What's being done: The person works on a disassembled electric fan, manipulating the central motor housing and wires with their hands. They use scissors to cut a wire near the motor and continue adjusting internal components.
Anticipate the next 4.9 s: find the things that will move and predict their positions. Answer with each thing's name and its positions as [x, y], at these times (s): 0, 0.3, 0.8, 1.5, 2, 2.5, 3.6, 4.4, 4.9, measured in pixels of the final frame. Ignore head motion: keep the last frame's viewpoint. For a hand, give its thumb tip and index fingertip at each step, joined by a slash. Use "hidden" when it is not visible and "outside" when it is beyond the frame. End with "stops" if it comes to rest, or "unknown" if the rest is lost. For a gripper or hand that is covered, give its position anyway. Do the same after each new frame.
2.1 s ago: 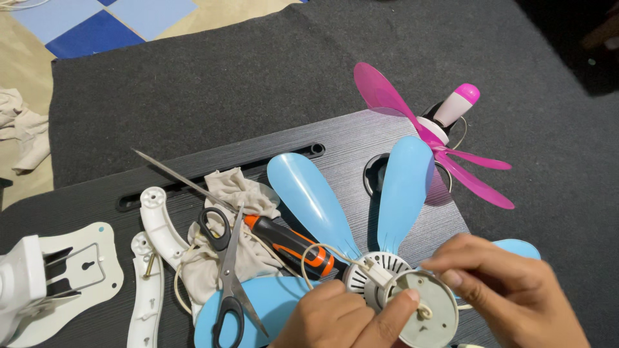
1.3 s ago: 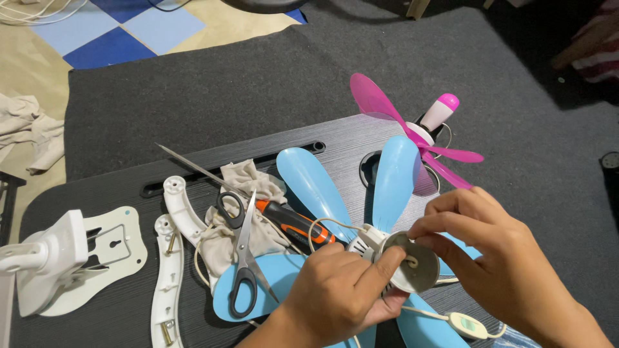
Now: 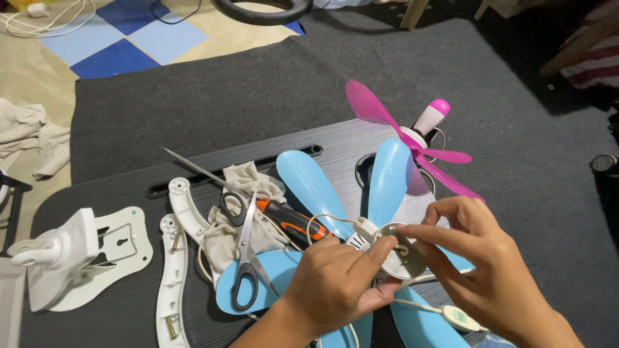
blue-bladed electric fan: [368, 253] [369, 253] [370, 256] [370, 258] [368, 262] [378, 252] [450, 227] [349, 261] [349, 280]
left hand: [396, 289]/[391, 237] [408, 292]/[387, 228] [419, 282]/[389, 231] [426, 297]/[389, 232] [337, 212]/[349, 193] [331, 236]/[343, 199] [359, 237]/[355, 198] outside [351, 331]/[336, 235]
right hand: [414, 253]/[400, 231] [422, 242]/[413, 226] [420, 246]/[409, 225] [421, 250]/[407, 227] [395, 323]/[411, 277] [402, 304]/[413, 258] [474, 265]/[480, 212] [367, 243]/[334, 221] [407, 235]/[405, 212]

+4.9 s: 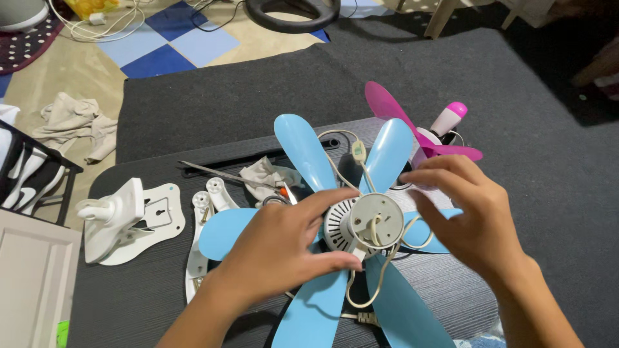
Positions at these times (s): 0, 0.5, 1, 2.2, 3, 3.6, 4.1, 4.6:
left hand: [354, 266]/[345, 195] [379, 264]/[380, 193] [383, 260]/[376, 191] [377, 263]/[375, 191] [359, 234]/[361, 201] [267, 198]/[328, 185] [292, 226]/[356, 204] [377, 289]/[390, 222]
right hand: [409, 199]/[407, 178] [368, 247]/[367, 230] [374, 240]/[377, 228] [371, 240]/[375, 228] [432, 218]/[424, 193] [349, 262]/[343, 243] [328, 279]/[324, 260] [364, 302]/[374, 285]

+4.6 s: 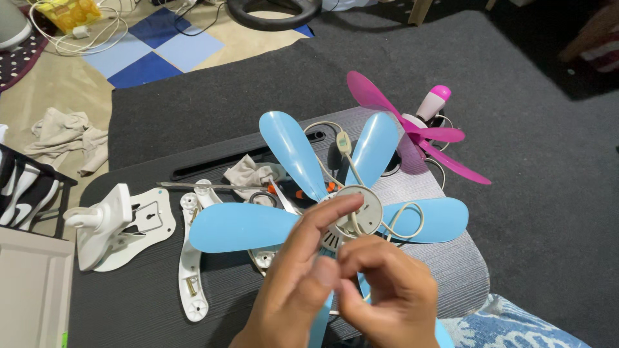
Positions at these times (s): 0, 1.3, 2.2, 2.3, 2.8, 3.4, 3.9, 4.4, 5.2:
left hand: [330, 266]/[350, 203] [360, 239]/[368, 201] [355, 244]/[363, 221] [356, 243]/[362, 221] [357, 244]/[356, 219] [339, 266]/[323, 212] [332, 265]/[317, 255] [327, 271]/[330, 247] [336, 238]/[319, 189]
right hand: [336, 285]/[344, 268] [382, 248]/[383, 213] [379, 246]/[385, 207] [381, 246]/[385, 208] [386, 245]/[387, 217] [386, 262]/[375, 255] [397, 221]/[382, 210] [361, 212]/[355, 195] [378, 217]/[364, 201]

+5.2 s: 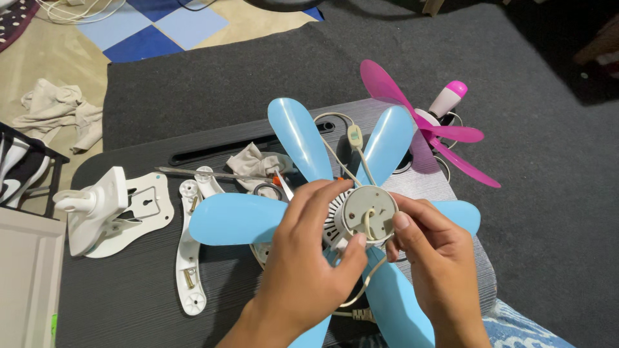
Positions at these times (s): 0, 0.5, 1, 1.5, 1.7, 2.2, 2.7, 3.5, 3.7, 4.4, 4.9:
small metal screw: hidden hidden hidden hidden hidden hidden hidden [427, 215] [426, 224] [421, 221] [390, 221]
left hand: [359, 241]/[343, 187] [377, 240]/[376, 177] [384, 242]/[387, 168] [367, 233]/[388, 196] [367, 235]/[385, 205] [378, 233]/[385, 210] [387, 235]/[387, 214] [375, 232]/[383, 211] [375, 231]/[381, 210] [383, 229]/[381, 196] [380, 231]/[381, 194]
right hand: [401, 219]/[385, 201] [397, 219]/[384, 198] [392, 221]/[384, 197] [395, 220]/[392, 199] [395, 222]/[393, 198] [400, 222]/[397, 199] [410, 225]/[400, 202] [437, 223]/[431, 206] [436, 226]/[425, 216] [433, 225]/[426, 215] [396, 229]/[400, 219]

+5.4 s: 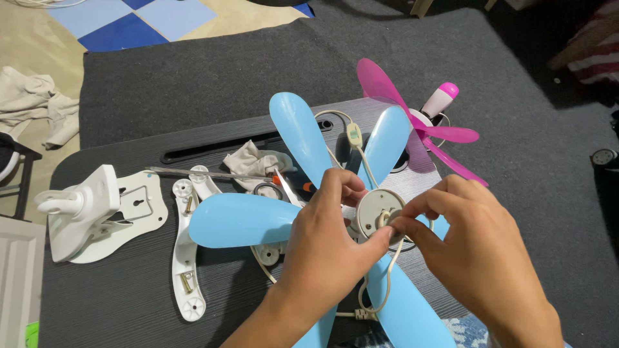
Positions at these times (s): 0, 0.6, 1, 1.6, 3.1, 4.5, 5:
left hand: [389, 234]/[357, 189] [395, 229]/[364, 194] [391, 224]/[363, 190] [384, 218]/[375, 178] [372, 217]/[381, 194] [366, 192]/[376, 180] [371, 191]/[380, 178]
right hand: [398, 231]/[410, 226] [390, 224]/[397, 199] [406, 217]/[392, 192] [393, 222]/[388, 184] [400, 234]/[423, 205] [390, 197]/[378, 187] [425, 189]/[414, 178]

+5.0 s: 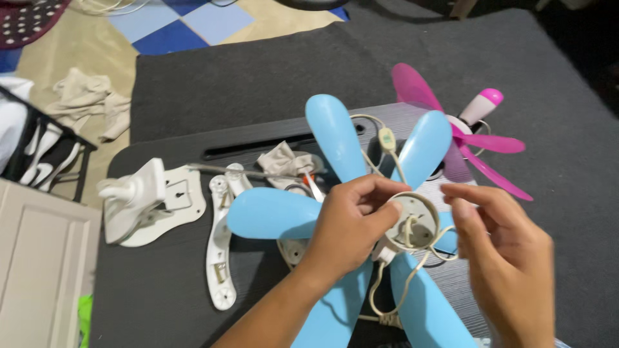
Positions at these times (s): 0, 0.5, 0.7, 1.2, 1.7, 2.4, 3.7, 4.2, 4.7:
blue-bladed electric fan: [381, 220] [377, 235] [377, 235] [377, 235] [377, 235] [384, 221] [382, 226] stops
left hand: [402, 203]/[411, 190] [266, 197]/[285, 182] [216, 231]/[223, 216] [192, 274]/[194, 257] [200, 278]/[195, 257] [413, 224]/[407, 182] [403, 221]/[410, 194] stops
right hand: [459, 204]/[447, 192] [355, 287]/[356, 268] [266, 301]/[261, 288] [210, 275]/[212, 264] [203, 284]/[213, 270] [430, 202]/[429, 192] [434, 220]/[417, 199] [430, 231]/[423, 211] [453, 209]/[439, 193]

